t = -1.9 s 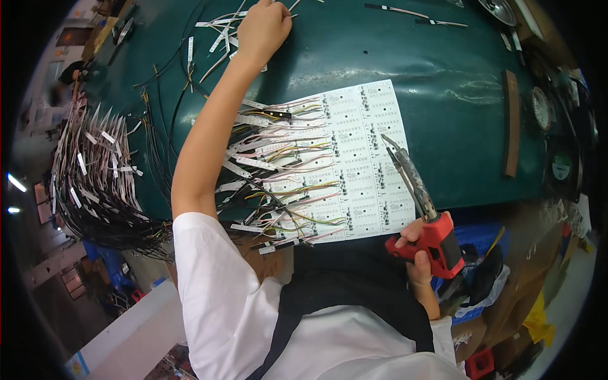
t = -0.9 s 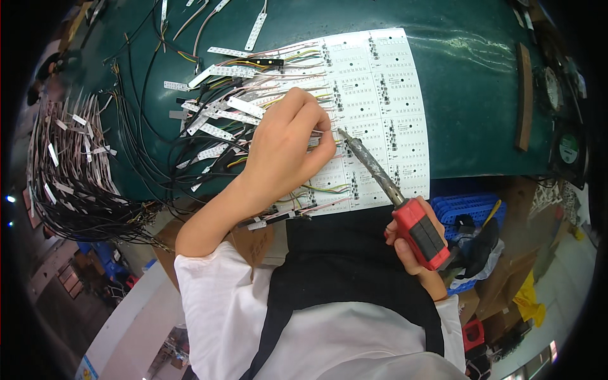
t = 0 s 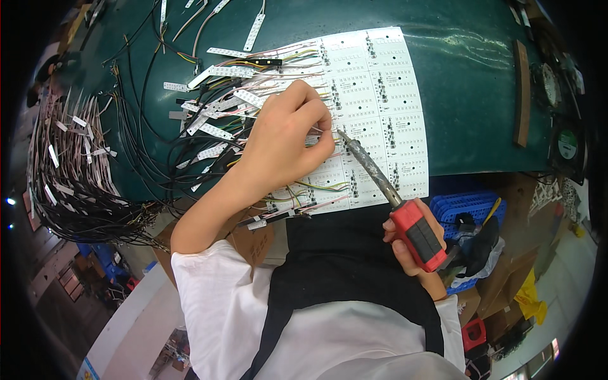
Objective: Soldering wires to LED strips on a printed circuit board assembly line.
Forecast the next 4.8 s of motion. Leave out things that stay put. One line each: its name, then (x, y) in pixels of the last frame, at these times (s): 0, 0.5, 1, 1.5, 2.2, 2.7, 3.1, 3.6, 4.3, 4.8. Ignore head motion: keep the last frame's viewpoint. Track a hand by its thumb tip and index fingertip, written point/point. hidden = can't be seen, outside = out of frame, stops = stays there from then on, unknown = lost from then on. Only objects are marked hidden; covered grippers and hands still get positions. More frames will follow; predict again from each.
red soldering gun: (409, 218) (441, 216) (440, 224) (421, 237) (412, 233) (415, 239) (411, 234) (470, 209) (465, 202) (485, 181)
white LED strip with wires: (250, 98) (248, 96) (242, 109) stops
white LED strip with wires: (254, 31) (254, 31) (244, 36) (251, 134) (253, 133) (255, 133) (255, 133) (254, 133) hidden hidden
left hand: (322, 134)/(319, 127) (320, 124)/(318, 118) outside (329, 165)/(327, 157) (331, 162)/(327, 156) (332, 162)/(326, 157) (331, 161)/(325, 159) (329, 162)/(323, 160) (304, 161)/(305, 156) (293, 143)/(304, 133)
right hand: (393, 238)/(408, 198) (425, 241)/(443, 188) (422, 246)/(440, 195) (406, 259)/(418, 217) (401, 255)/(413, 214) (399, 258)/(414, 219) (398, 253)/(411, 215) (464, 238)/(468, 180) (464, 233)/(464, 168) (479, 208)/(487, 150)

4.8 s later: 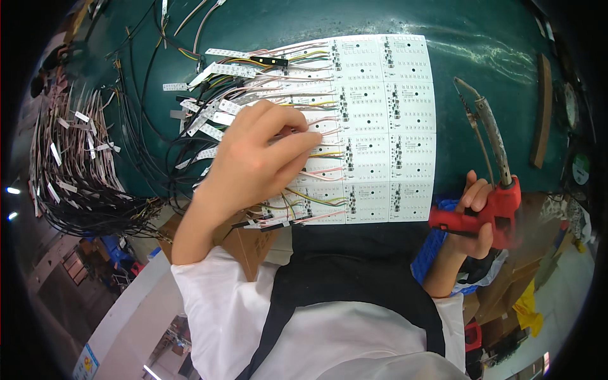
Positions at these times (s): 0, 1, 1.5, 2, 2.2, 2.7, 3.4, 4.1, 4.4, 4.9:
red soldering gun: (498, 202) (498, 199) (498, 199) (496, 217) (470, 246) (420, 265) (416, 264) (415, 260) (453, 257) (458, 245)
white LED strip with wires: hidden outside outside (275, 25) (248, 142) (262, 151) (262, 150) (261, 149) (261, 151) (255, 157)
left hand: (302, 150)/(313, 141) outside (283, 2)/outside (296, 29)/(313, 18) (314, 182)/(323, 175) (330, 186)/(327, 185) unknown
right hand: (488, 231)/(503, 170) (489, 226)/(500, 169) (487, 222)/(502, 165) (484, 245)/(496, 189) (458, 282)/(483, 209) (406, 285)/(425, 243) (402, 282)/(420, 246) (399, 280)/(416, 244) (439, 280)/(467, 223) (441, 268)/(467, 215)

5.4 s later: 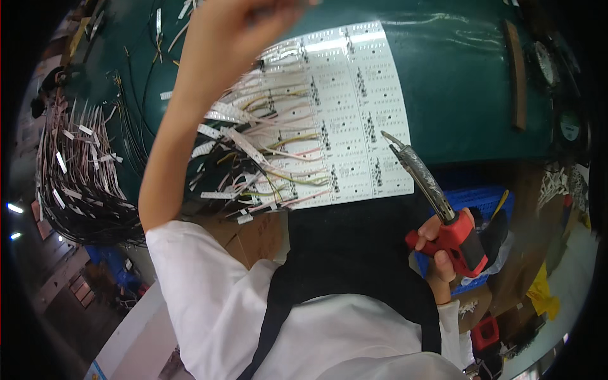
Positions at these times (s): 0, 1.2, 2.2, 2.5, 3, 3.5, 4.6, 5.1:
red soldering gun: (453, 232) (415, 256) (468, 228) (493, 131) (449, 119) (510, 115) (495, 123) (449, 143)
white circuit board panel: (334, 118) (334, 118) (334, 118) (334, 118) (319, 132) (322, 127) stops
white LED strip with wires: hidden (246, 189) (242, 187) (242, 183) (246, 250) (246, 250) hidden hidden
white LED strip with wires: hidden hidden hidden hidden (139, 24) (170, 5) outside (245, 12)
left hand: (295, 12)/(300, 3) (319, 199)/(315, 197) (314, 198)/(310, 198) (311, 204)/(309, 200) (233, 122)/(235, 116) (175, 9)/(172, 10) (280, 7)/outside (321, 57)/(321, 52)
right hand: (438, 257)/(459, 197) (402, 275)/(411, 238) (462, 259)/(474, 192) (504, 164)/(481, 106) (459, 150)/(433, 96) (514, 133)/(505, 90) (498, 149)/(486, 93) (442, 168)/(445, 117)

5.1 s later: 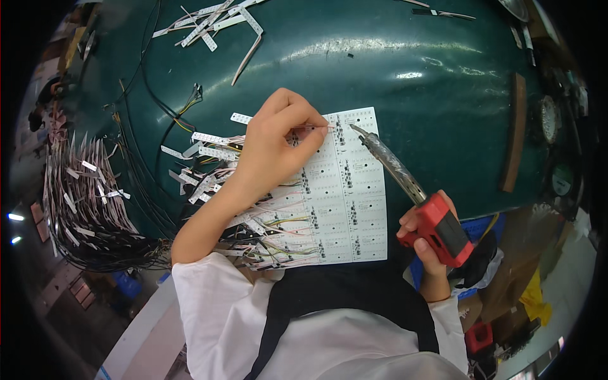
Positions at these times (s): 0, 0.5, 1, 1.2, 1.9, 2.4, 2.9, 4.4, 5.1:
red soldering gun: (431, 215) (423, 216) (426, 211) (425, 211) (418, 230) (420, 235) (414, 235) (480, 221) (462, 209)
white LED strip with wires: (242, 119) (242, 129) (237, 130) (237, 129) (244, 127) (248, 126) (251, 125) (241, 165) (257, 166)
white LED strip with wires: (251, 21) (251, 21) (251, 21) (251, 21) (251, 21) (251, 21) (251, 21) (251, 21) (261, 75)
right hand: (420, 238)/(432, 186) (408, 240)/(423, 191) (408, 236)/(424, 184) (410, 238)/(428, 184) (401, 250)/(415, 208) (402, 255)/(418, 214) (399, 255)/(414, 214) (467, 244)/(484, 180) (456, 236)/(447, 190)

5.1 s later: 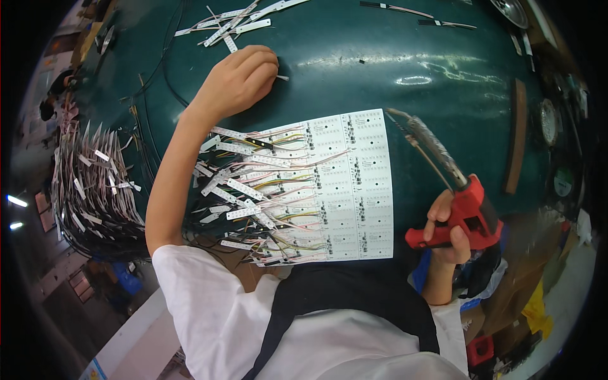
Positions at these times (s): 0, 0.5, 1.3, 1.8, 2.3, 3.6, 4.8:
red soldering gun: (465, 205) (429, 196) (411, 201) (417, 202) (420, 203) (468, 222) (418, 259)
white LED strip with wires: (278, 76) (313, 119) (319, 120) (319, 122) (319, 119) (277, 149) (277, 149)
white LED strip with wires: hidden hidden hidden hidden hidden (263, 53) (266, 155)
left hand: (269, 73)/(274, 67) (327, 120)/(327, 113) (332, 122)/(326, 116) (334, 123)/(330, 118) (334, 120)/(329, 115) (255, 31)/(246, 35) (341, 182)/(338, 177)
right hand: (460, 231)/(451, 188) (414, 225)/(427, 169) (395, 227)/(412, 180) (400, 226)/(418, 183) (404, 229)/(421, 185) (458, 240)/(458, 204) (403, 275)/(418, 239)

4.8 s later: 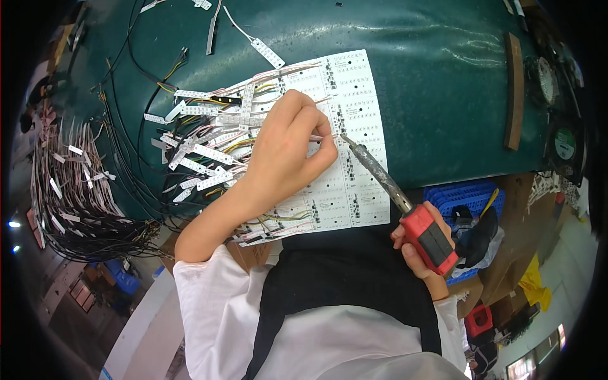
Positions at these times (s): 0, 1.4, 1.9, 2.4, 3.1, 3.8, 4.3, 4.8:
red soldering gun: (419, 224) (421, 203) (410, 202) (434, 205) (438, 208) (422, 232) (412, 228) (414, 231)
white LED strip with wires: (239, 122) (231, 121) (234, 93) (240, 79) (244, 105) hidden hidden hidden
white LED strip with wires: (268, 53) (268, 53) (268, 53) (268, 53) (246, 65) (212, 154) stops
left hand: (324, 139)/(320, 132) (321, 113)/(314, 104) (319, 112)/(317, 103) (317, 112)/(319, 102) (236, 13)/(230, 15) (331, 154)/(326, 146) (323, 149)/(315, 141) (325, 147)/(315, 140)
right hand: (403, 244)/(417, 202) (403, 221)/(416, 178) (394, 223)/(408, 181) (412, 223)/(432, 177) (418, 225)/(434, 180) (406, 250)/(423, 207) (394, 246)/(409, 208) (395, 248)/(411, 209)

